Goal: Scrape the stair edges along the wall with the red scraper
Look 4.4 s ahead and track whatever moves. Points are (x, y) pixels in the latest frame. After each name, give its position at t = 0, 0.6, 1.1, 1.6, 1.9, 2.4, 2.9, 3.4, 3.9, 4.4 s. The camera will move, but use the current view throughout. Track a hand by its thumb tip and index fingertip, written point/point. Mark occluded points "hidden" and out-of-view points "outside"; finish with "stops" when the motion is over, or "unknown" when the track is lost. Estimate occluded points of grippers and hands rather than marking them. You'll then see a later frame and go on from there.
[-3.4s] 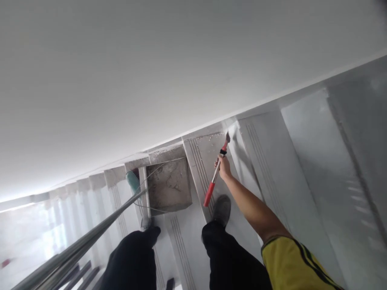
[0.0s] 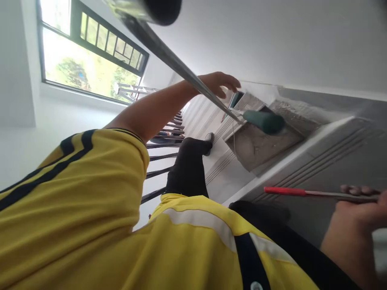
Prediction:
red-handled scraper: hidden (345, 190) (346, 197) (380, 187) (364, 198) outside (351, 194) (345, 197) (371, 182) (353, 198)
left hand: (223, 88)/(228, 87) (310, 192)/(294, 187) (328, 193)/(305, 188) (350, 192)/(316, 185) (351, 195)/(317, 188) (364, 189)/(326, 180) (328, 196)/(304, 189) (327, 195)/(306, 190) (339, 192)/(315, 186) (335, 200)/(312, 194)

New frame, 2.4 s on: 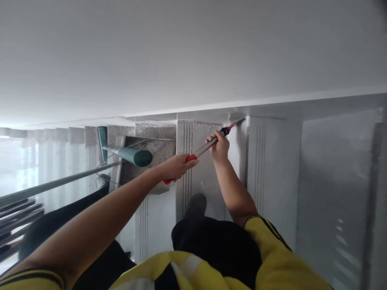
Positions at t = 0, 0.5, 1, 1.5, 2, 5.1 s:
red-handled scraper: (204, 148) (203, 168) (206, 168) (206, 152) (207, 167) (201, 152)
left hand: (199, 166)/(190, 171) (196, 181)/(189, 186) (199, 177)/(194, 181) (201, 170)/(195, 174) (203, 176)/(197, 181) (190, 162)/(185, 158)
right hand: (215, 135)/(218, 140) (214, 148)/(217, 154) (212, 146)/(216, 150) (213, 141)/(217, 144) (215, 145)/(218, 148) (214, 138)/(216, 143)

